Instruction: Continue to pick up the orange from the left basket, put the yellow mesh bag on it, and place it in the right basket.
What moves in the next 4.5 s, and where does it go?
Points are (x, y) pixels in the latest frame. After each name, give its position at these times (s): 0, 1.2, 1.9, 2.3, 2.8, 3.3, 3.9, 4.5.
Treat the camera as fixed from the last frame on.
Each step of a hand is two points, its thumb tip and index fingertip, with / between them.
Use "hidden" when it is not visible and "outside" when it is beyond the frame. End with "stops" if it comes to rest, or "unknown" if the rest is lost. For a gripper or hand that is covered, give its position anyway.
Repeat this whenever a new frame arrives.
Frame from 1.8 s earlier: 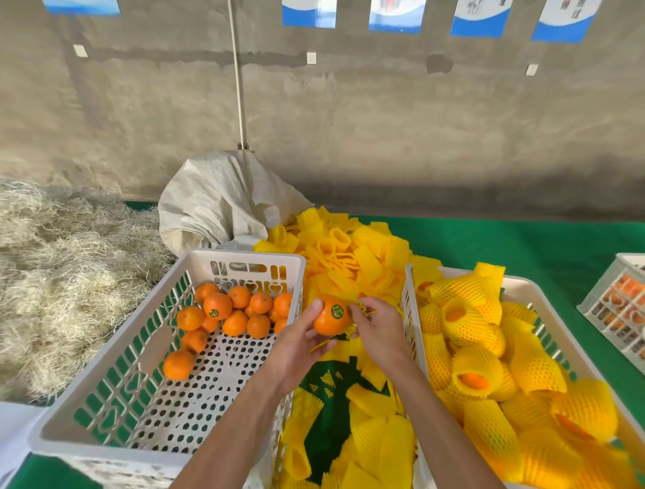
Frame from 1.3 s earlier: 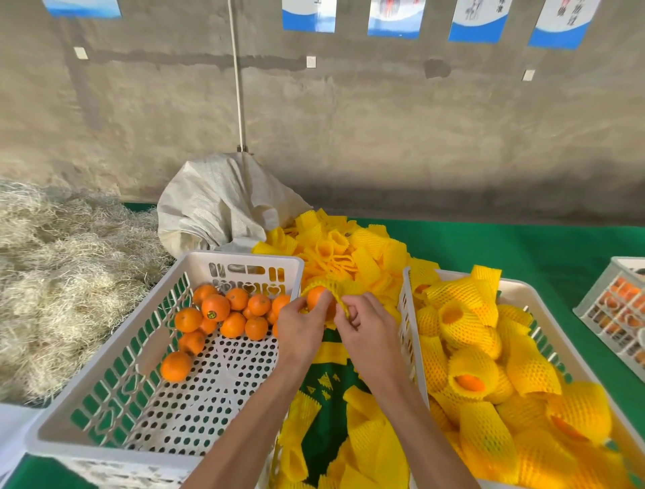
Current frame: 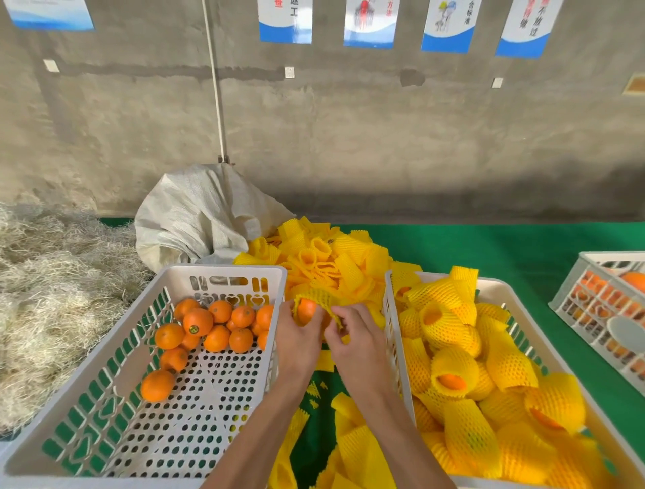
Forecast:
orange with sticker: (311, 309) (488, 321) (502, 402) stops
yellow foam mesh sleeve: (319, 298) (491, 319) (507, 402) stops
orange: (157, 386) (157, 386) (157, 386) (157, 386) (166, 365) (175, 341) (293, 306) (288, 321)
left hand: (318, 307)/(302, 297) (458, 316)/(449, 322) (378, 309)/(373, 307) (217, 318)/(213, 321) (159, 386)/(161, 366) (184, 337)/(184, 327) (299, 307)/(291, 285) (295, 325)/(287, 303)
right hand: (330, 322)/(331, 309) (464, 309)/(509, 315) (414, 327)/(440, 311) (232, 322)/(257, 298) (165, 331)/(194, 304) (187, 325)/(212, 300) (320, 341)/(336, 319) (267, 454)/(290, 472)

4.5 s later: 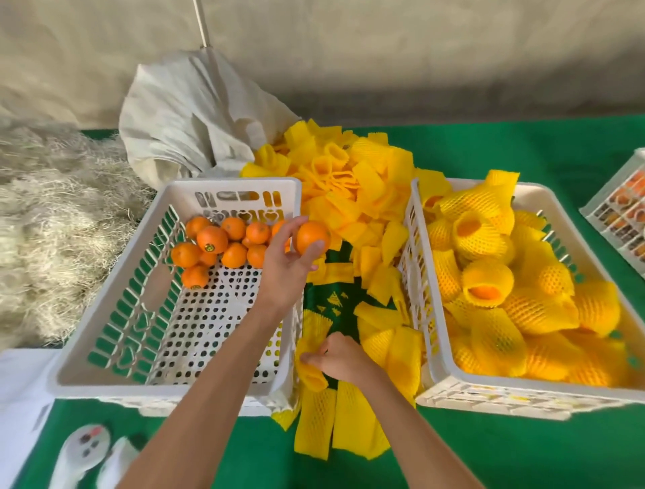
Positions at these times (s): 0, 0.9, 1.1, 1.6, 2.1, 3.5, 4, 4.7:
orange: (312, 238) (329, 199) (315, 189) (333, 193) (326, 233) (324, 227) (317, 234) (311, 226)
yellow foam mesh sleeve: (311, 363) (373, 187) (346, 190) (335, 231) (355, 229) (349, 229) (341, 243) (327, 220)
left hand: (321, 242)/(309, 218) (330, 190)/(342, 195) (301, 172)/(317, 172) (314, 169)/(347, 193) (319, 207)/(327, 222) (327, 211)/(335, 224) (313, 216)/(325, 243) (315, 242)/(304, 255)
right hand: (298, 357)/(321, 370) (379, 194)/(387, 197) (343, 206)/(348, 195) (340, 214)/(355, 211) (354, 217)/(361, 236) (357, 211)/(353, 227) (342, 229)/(357, 252) (320, 219)/(322, 213)

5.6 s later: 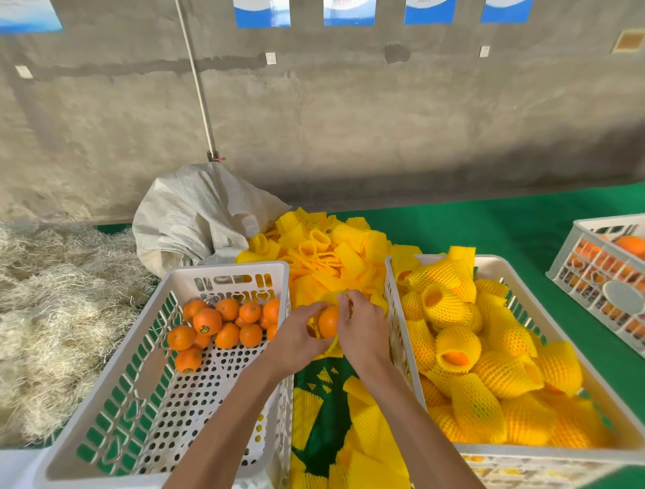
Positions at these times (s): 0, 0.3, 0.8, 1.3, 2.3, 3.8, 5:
orange: (331, 322) (340, 322) (437, 304) hidden hidden (483, 321) (483, 321)
yellow foam mesh sleeve: (328, 305) (334, 307) (435, 302) hidden hidden (485, 323) (485, 323)
orange with sticker: (208, 322) (208, 322) (208, 322) (208, 322) (207, 319) (298, 314) (324, 320)
left hand: (332, 337)/(334, 302) (337, 337)/(342, 317) (414, 303)/(412, 294) (414, 298)/(409, 281) (209, 319)/(215, 306) (290, 299)/(306, 305) (316, 307)/(329, 314)
right hand: (343, 293)/(342, 299) (345, 300)/(344, 299) (420, 326)/(436, 281) (445, 315)/(471, 286) (253, 301)/(272, 275) (311, 332)/(320, 318) (338, 331)/(334, 332)

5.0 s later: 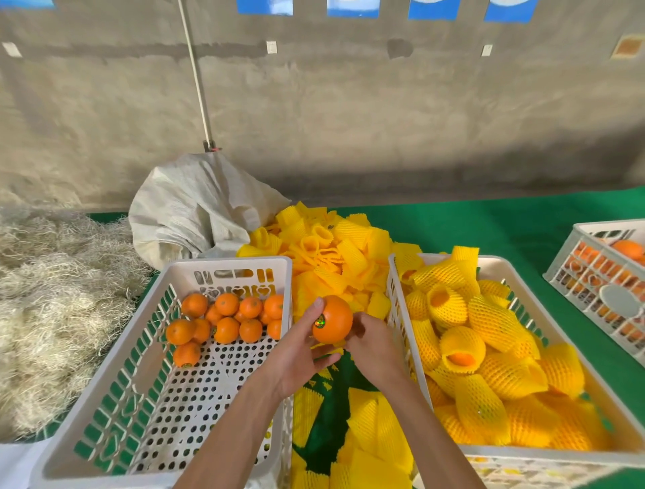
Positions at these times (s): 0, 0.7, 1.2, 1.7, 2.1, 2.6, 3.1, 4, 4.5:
orange with sticker: (332, 319) (316, 320) (316, 310) (299, 307) (306, 298) (435, 287) (499, 281) hidden hidden
yellow foam mesh sleeve: (338, 345) (335, 308) (336, 307) (307, 294) (314, 295) (434, 284) (497, 279) hidden hidden
orange: (179, 332) (179, 332) (179, 332) (179, 332) (179, 332) (179, 332) (179, 332) (179, 332) (211, 325)
left hand: (326, 305)/(336, 312) (324, 299)/(320, 324) (327, 305)/(312, 302) (318, 311)/(274, 298) (314, 312)/(294, 271) (366, 317)/(354, 292) (353, 322)/(343, 303) (262, 302)/(254, 290) (185, 334)/(187, 313)
right hand: (345, 330)/(341, 330) (335, 307)/(338, 303) (342, 303)/(347, 305) (319, 321)/(325, 318) (335, 289)/(336, 293) (402, 294)/(449, 265) (488, 297)/(509, 266) (267, 294)/(271, 274) (225, 300)/(228, 275)

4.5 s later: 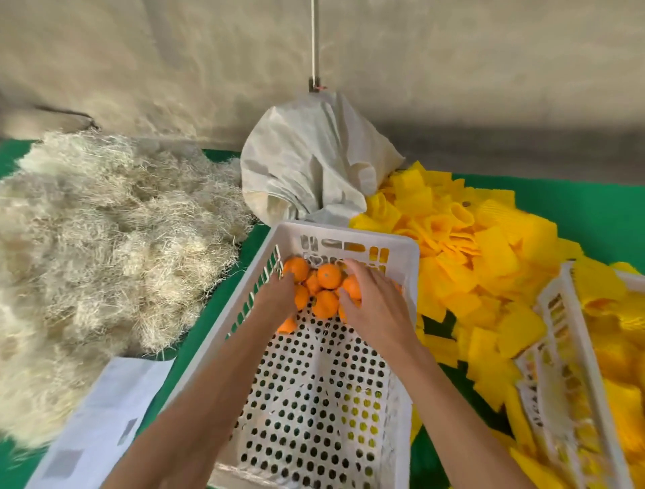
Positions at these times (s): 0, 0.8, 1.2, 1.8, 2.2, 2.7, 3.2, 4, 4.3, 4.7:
orange: (329, 316) (434, 334) (467, 407) (477, 390) (491, 394) (442, 374) (466, 390) (491, 384) (636, 396) outside
yellow foam mesh sleeve: hidden hidden (468, 484) (522, 439) (497, 440) (471, 411) (487, 386) (506, 387) (638, 394) outside
left hand: (286, 303)/(290, 280) (470, 350)/(430, 305) (504, 435)/(461, 375) (478, 386)/(477, 376) (496, 393)/(499, 380) (452, 362)/(444, 349) (491, 401)/(477, 377) (484, 396)/(496, 346) (576, 438)/(603, 379) (600, 437)/(603, 412)
right hand: (342, 288)/(348, 257) (450, 388)/(453, 362) outside/(476, 472) (543, 420)/(541, 424) (497, 410)/(515, 396) (509, 419)/(508, 393) (525, 388)/(521, 380) (576, 404)/(530, 385) (597, 394)/(639, 364) outside

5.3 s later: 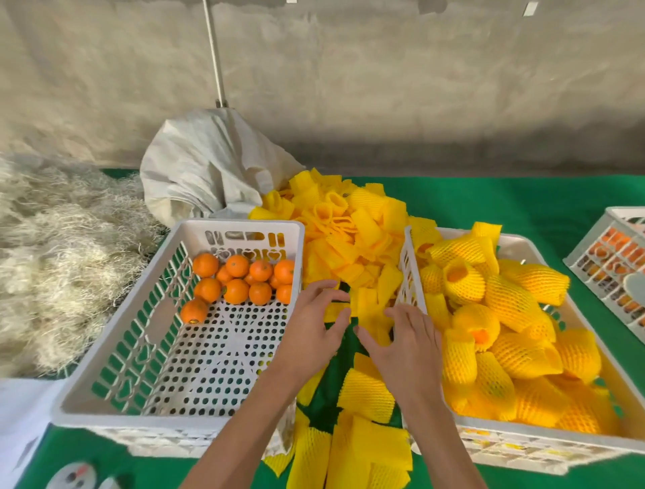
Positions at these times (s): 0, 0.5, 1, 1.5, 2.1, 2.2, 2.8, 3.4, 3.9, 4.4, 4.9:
orange with sticker: (195, 313) (217, 299) (239, 285) (263, 271) (310, 313) (315, 314) (315, 314) (313, 306) (320, 315) (311, 310) (314, 314)
yellow foam mesh sleeve: (366, 395) (366, 395) (366, 395) (359, 391) (351, 385) (352, 390) (361, 394) (365, 401) (341, 321) (331, 316) (339, 303)
left hand: (348, 307)/(348, 297) (216, 313)/(202, 291) (203, 320)/(198, 301) (270, 259)/(271, 269) (315, 296)/(313, 307) (323, 300)/(316, 307) (321, 302)/(315, 303) (318, 304)/(320, 284) (319, 307)/(318, 287) (309, 303)/(310, 286) (330, 318)/(316, 291)
right hand: (358, 329)/(386, 314) (233, 311)/(244, 293) (248, 292)/(248, 286) (289, 289)/(289, 282) (337, 394)/(349, 368) (333, 397)/(350, 374) (355, 400)/(363, 390) (359, 397)/(365, 395) (342, 322)/(343, 303) (328, 303)/(319, 300) (333, 300)/(343, 294)

